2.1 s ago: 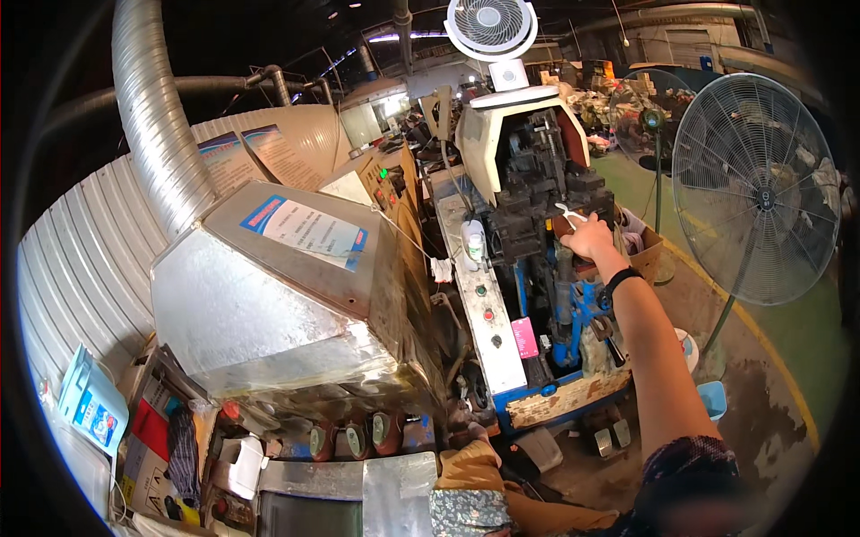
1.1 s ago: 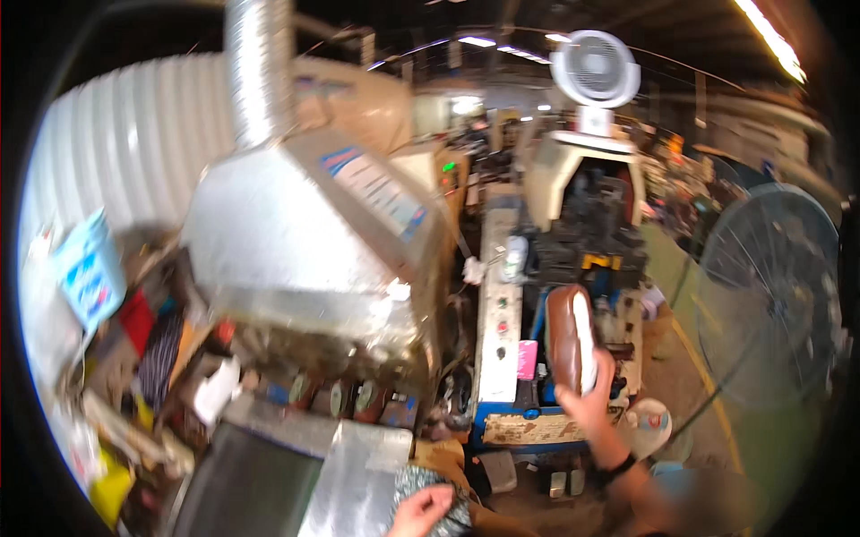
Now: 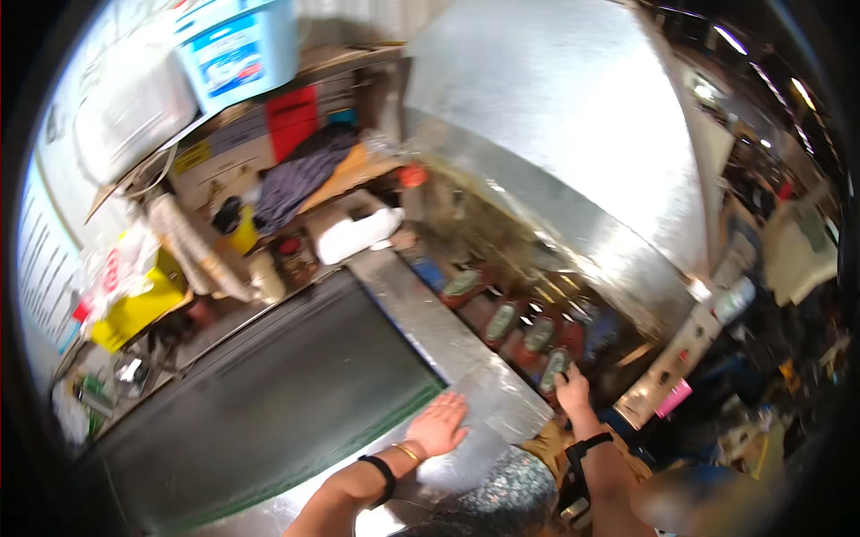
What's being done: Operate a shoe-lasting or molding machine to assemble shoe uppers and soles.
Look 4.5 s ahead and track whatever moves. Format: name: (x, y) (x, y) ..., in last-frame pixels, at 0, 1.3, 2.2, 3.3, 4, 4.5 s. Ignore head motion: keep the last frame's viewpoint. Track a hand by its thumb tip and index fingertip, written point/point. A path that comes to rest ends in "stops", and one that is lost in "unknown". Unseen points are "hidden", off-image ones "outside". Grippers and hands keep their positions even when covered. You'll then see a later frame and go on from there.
brown leather shoe on a last with white insole: (555, 369) (552, 340) stops
drink bottle with cream flip lid: (266, 278) (266, 278) (266, 278) (266, 278) (256, 289) (342, 439)
left hand: (463, 429)/(461, 406) (459, 426)/(459, 403) (410, 503)/(418, 488) (310, 375)/(280, 357) (272, 286)/(246, 287) (360, 455)/(336, 416)
right hand: (547, 377)/(568, 359) (484, 499)/(485, 492) (481, 499)/(482, 493) (370, 445)/(369, 413) (358, 453)/(362, 424) (396, 428)/(393, 399)

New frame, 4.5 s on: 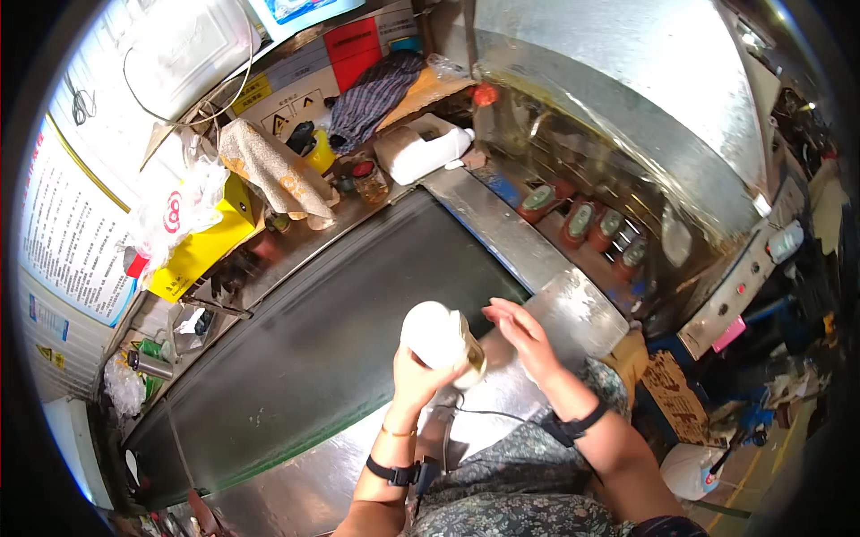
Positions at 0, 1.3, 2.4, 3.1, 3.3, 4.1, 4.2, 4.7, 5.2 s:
drink bottle with cream flip lid: (443, 345) (593, 491) outside outside stops
left hand: (462, 361)/(435, 322) (545, 520)/(566, 410) outside outside outside outside outside outside outside
right hand: (496, 333)/(490, 305) (555, 529)/(608, 460) outside outside outside outside outside outside outside

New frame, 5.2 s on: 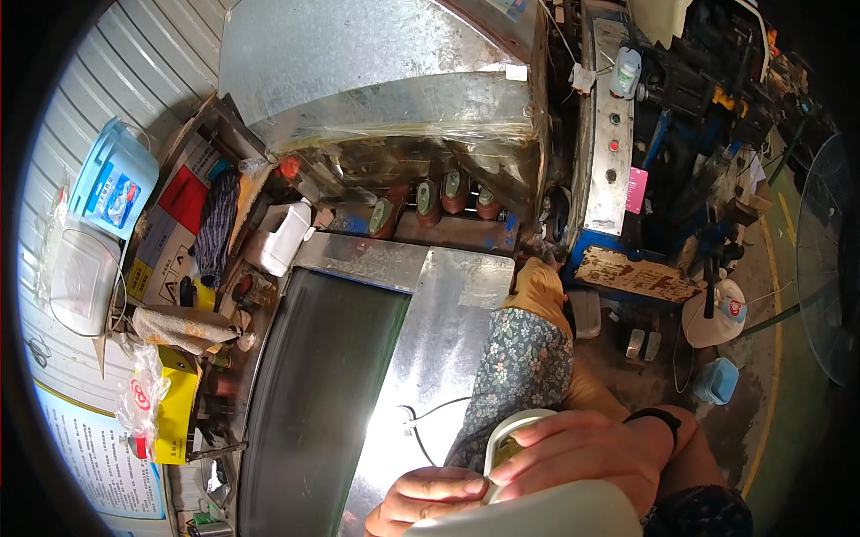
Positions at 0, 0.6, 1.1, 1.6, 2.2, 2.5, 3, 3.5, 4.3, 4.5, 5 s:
left hand: (458, 535)/(465, 510) (467, 536)/(474, 511) outside/(469, 522) outside/(479, 523) outside/(479, 534) outside outside outside outside outside outside
right hand: (557, 527)/(537, 498) outside/(553, 502) outside/(556, 499) outside/(542, 492) outside/(543, 482) outside/(543, 488) (541, 536)/(552, 481) (540, 535)/(558, 486) (550, 514)/(538, 480) (543, 523)/(529, 484) (537, 523)/(544, 472)

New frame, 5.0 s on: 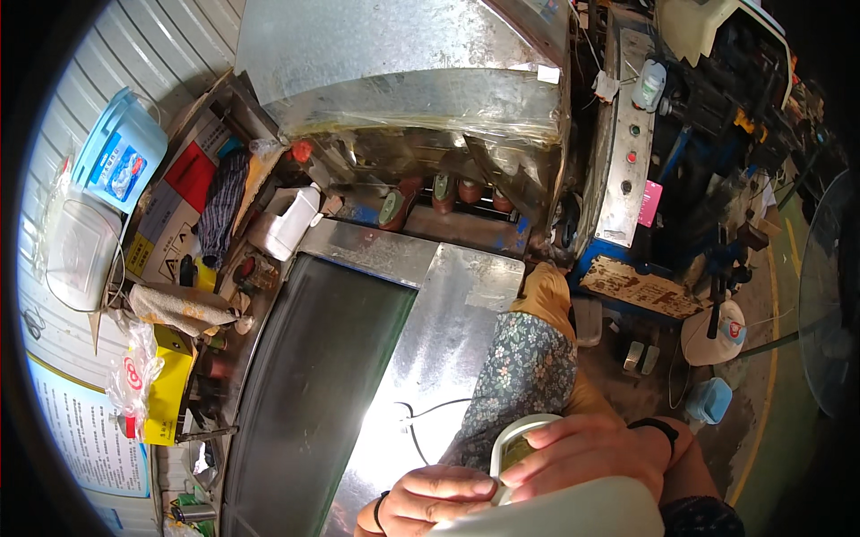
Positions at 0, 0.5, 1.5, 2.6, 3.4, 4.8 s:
drink bottle with cream flip lid: (540, 495) (547, 496) (537, 488) (534, 463) (446, 379) (234, 374)
left hand: outside outside outside outside/(458, 475) (514, 400)/(497, 373) (235, 363)/(216, 379)
right hand: (545, 536)/(559, 486) outside/(528, 453) (583, 510)/(549, 477) (549, 525)/(524, 452) (499, 406)/(502, 345) (416, 375)/(419, 332)

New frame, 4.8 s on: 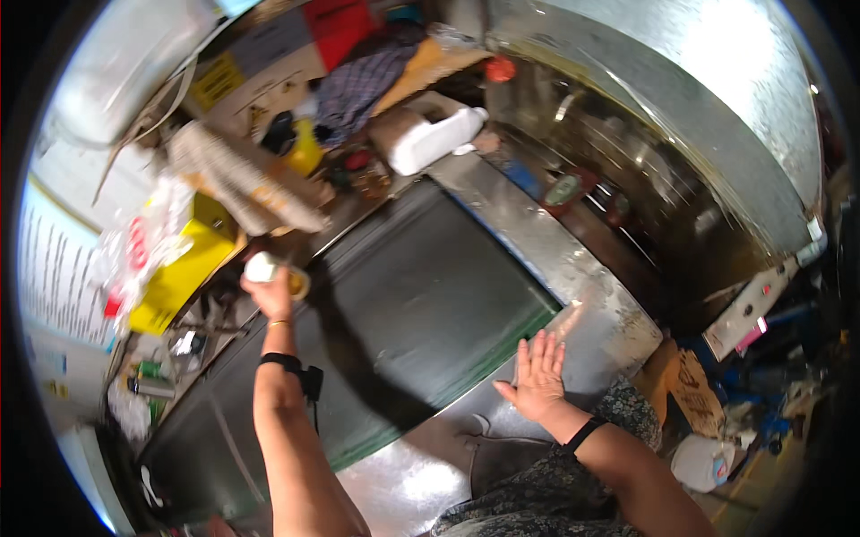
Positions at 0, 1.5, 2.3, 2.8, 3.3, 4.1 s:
drink bottle with cream flip lid: (274, 275) (281, 249) stops
left hand: (282, 265)/(247, 271) (564, 351)/(566, 329) (567, 358)/(570, 337) (570, 352)/(572, 329) (585, 345)/(583, 322) (546, 363)/(543, 340)
right hand: (498, 384)/(526, 341) (615, 322)/(614, 312) (656, 239)/(675, 245) (642, 280)/(646, 280) (661, 272)/(656, 269) (646, 385)/(646, 375)

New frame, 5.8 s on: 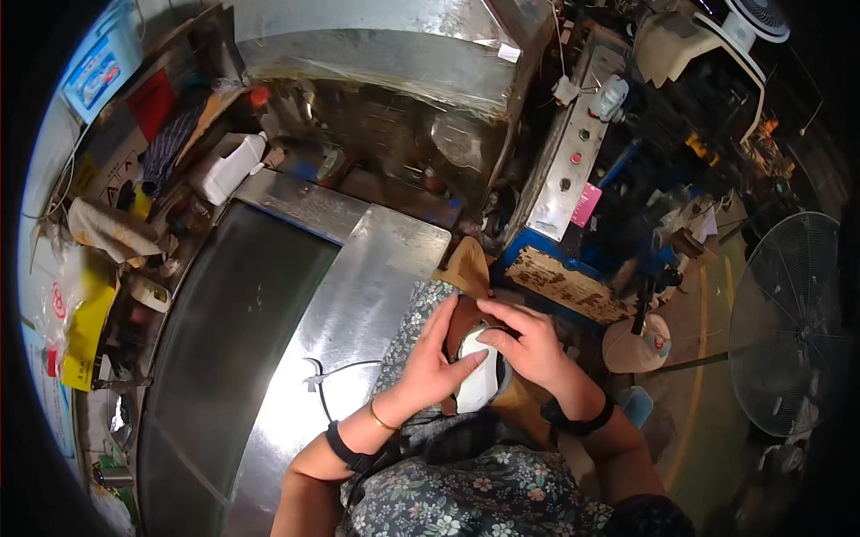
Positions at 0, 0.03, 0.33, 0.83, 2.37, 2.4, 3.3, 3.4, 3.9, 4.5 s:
brown leather shoe on a last with white insole: (474, 357) (474, 355) (470, 355) (459, 348) (446, 349) (445, 349) (478, 329) (467, 344) (475, 352) (474, 351)
left hand: (482, 359)/(454, 298) (481, 357)/(453, 297) (468, 343)/(442, 298) (457, 327)/(448, 284) (420, 301)/(426, 299) (426, 307)/(423, 307) (451, 417)/(419, 334) (418, 418)/(402, 338) (429, 297)/(458, 299) (455, 321)/(466, 316)
right hand: (482, 334)/(483, 307) (481, 333)/(480, 307) (467, 325)/(463, 299) (486, 349)/(487, 356) (459, 341)/(470, 315) (454, 342)/(471, 316) (541, 318)/(509, 299) (592, 287)/(533, 265) (481, 358)/(486, 326) (497, 344)/(497, 322)

